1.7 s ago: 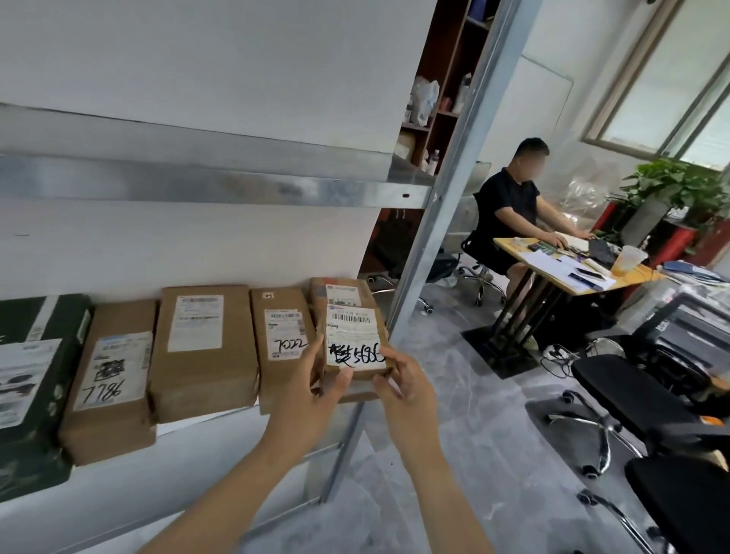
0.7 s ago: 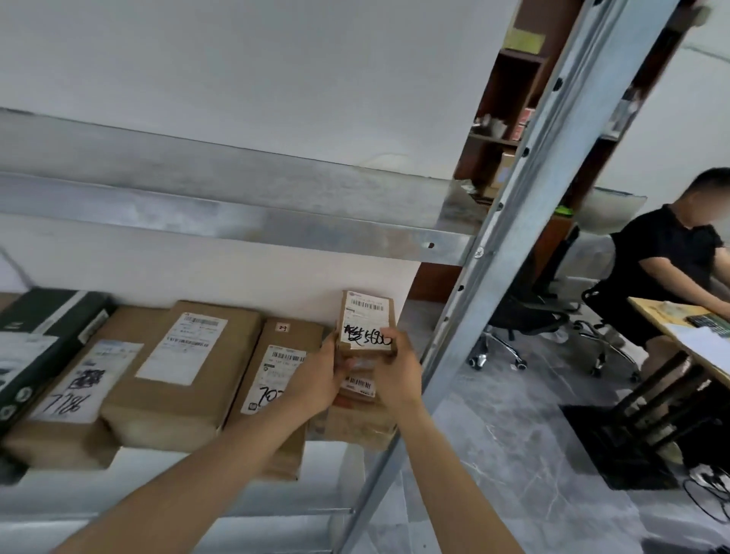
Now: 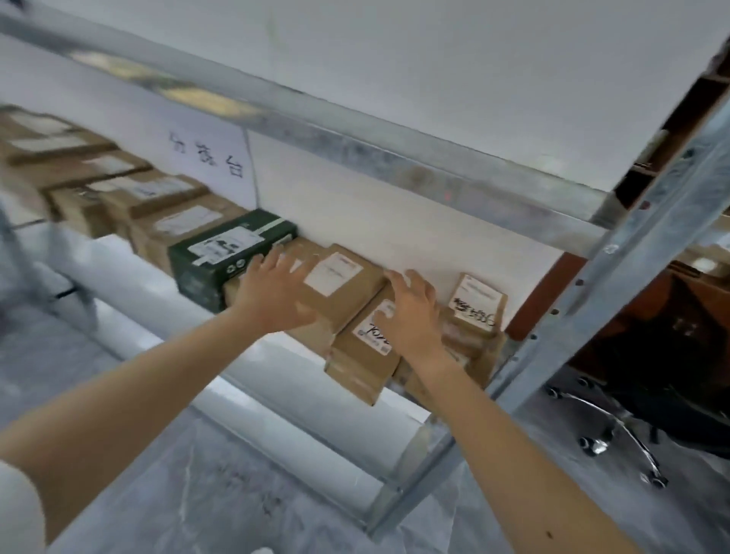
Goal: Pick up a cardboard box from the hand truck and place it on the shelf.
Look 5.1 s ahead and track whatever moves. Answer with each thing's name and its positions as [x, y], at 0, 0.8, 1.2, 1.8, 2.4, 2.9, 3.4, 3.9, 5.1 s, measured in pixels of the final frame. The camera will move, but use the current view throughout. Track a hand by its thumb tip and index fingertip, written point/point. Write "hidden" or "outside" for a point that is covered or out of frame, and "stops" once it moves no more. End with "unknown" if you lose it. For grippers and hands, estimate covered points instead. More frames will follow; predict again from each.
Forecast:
left hand: [320, 309]/[315, 254] outside outside outside outside outside outside outside outside
right hand: [378, 311]/[389, 270] outside outside outside outside outside outside outside outside

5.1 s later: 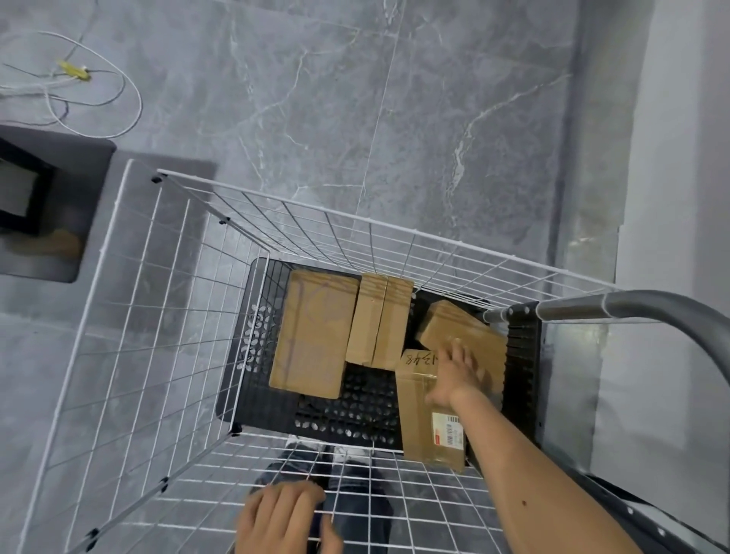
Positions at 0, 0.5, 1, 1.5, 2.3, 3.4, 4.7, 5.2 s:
taped cardboard box with red and white sticker: [430, 411] [404, 397] [405, 379] hidden hidden hidden hidden hidden
left hand: [326, 516]/[326, 508] [331, 533]/[328, 520] outside/[260, 411] unknown
right hand: [430, 398]/[441, 340] [408, 413]/[445, 372] outside/[413, 481] unknown

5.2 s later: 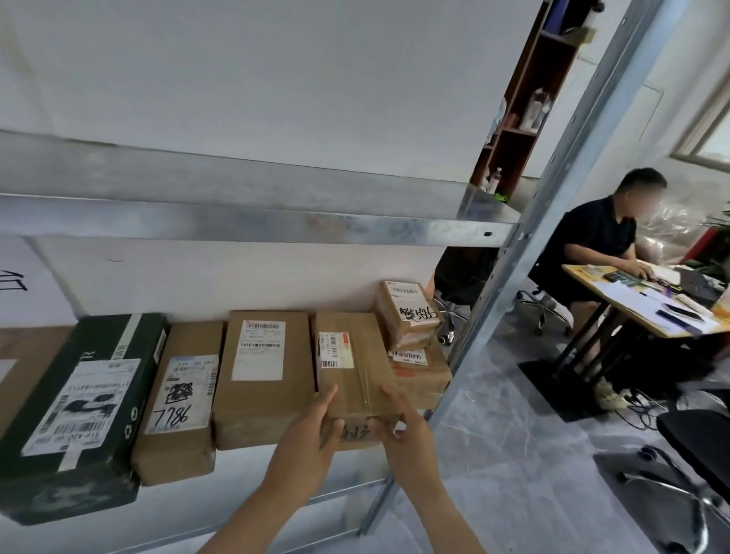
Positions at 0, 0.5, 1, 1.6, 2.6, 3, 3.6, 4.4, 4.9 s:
taped cardboard box with red and white sticker: [355, 371] [350, 354] [344, 356] [344, 356] hidden hidden hidden hidden hidden
left hand: [343, 416]/[339, 379] [340, 382]/[334, 352] [292, 408]/[283, 355] outside unknown
right hand: [372, 423]/[380, 386] [379, 397]/[377, 359] [363, 424]/[341, 391] [91, 536]/[64, 478] unknown

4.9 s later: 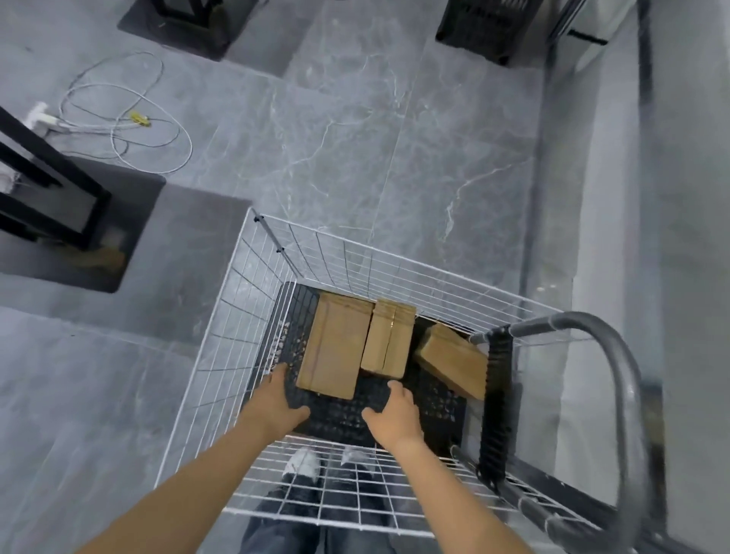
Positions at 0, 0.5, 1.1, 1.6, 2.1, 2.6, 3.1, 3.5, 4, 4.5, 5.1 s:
large cardboard box with yellow-marked label: [335, 345] [335, 345] [324, 342] [339, 342] [430, 255] outside hidden hidden hidden hidden hidden
left hand: [309, 406]/[284, 357] [317, 402]/[288, 365] [321, 373]/[294, 368] [335, 388]/[308, 342] [468, 451]/[509, 279] unknown
right hand: [364, 406]/[388, 381] [347, 407]/[370, 385] [334, 362]/[338, 353] [343, 360]/[384, 331] [530, 333]/[503, 310] unknown

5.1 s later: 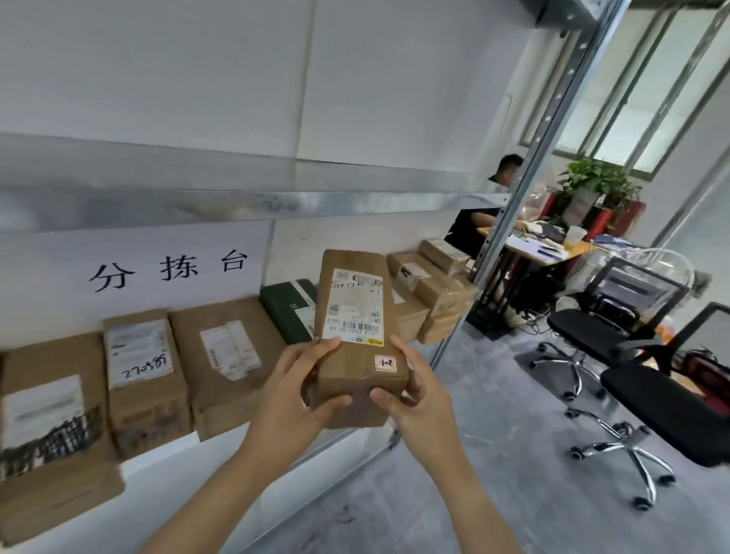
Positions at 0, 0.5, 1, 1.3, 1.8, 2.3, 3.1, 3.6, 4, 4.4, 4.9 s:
large cardboard box with yellow-marked label: [357, 335] [406, 286] [426, 264] [429, 259] [425, 267] hidden hidden hidden hidden hidden hidden
left hand: [349, 399]/[339, 340] [406, 327]/[393, 287] [434, 292]/[419, 264] [428, 301]/[417, 262] [255, 412]/[200, 363] unknown
right hand: [369, 392]/[389, 339] [415, 325]/[424, 289] [438, 293]/[437, 264] [431, 293]/[429, 259] [288, 354]/[255, 320] outside unknown

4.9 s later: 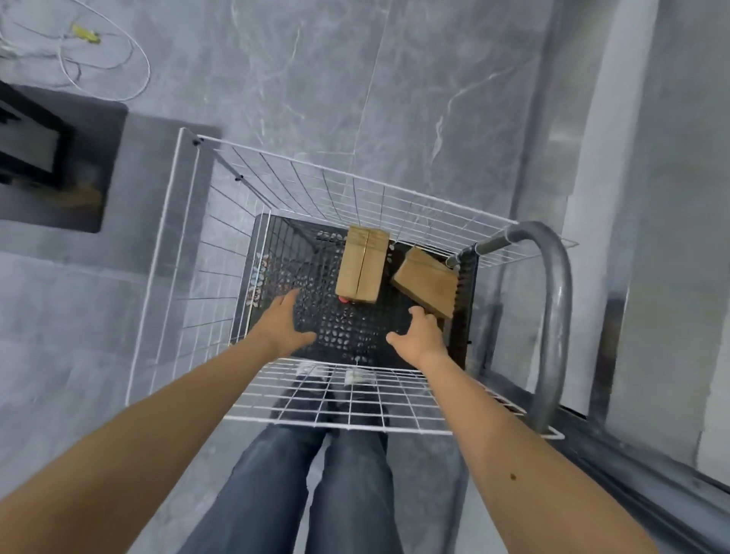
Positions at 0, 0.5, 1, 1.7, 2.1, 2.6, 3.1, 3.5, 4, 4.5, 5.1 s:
small taped cardboard box with blue and white label: [363, 264] [363, 264] [364, 265] [301, 224] [230, 49] hidden hidden hidden hidden hidden hidden
left hand: [317, 336]/[297, 289] [341, 301]/[319, 277] [330, 304]/[344, 279] [278, 243]/[217, 230] [209, 95]/[32, 43] unknown
right hand: [385, 334]/[410, 310] [366, 306]/[388, 290] [354, 278]/[380, 282] [331, 237]/[314, 254] [315, 103]/[324, 102] unknown

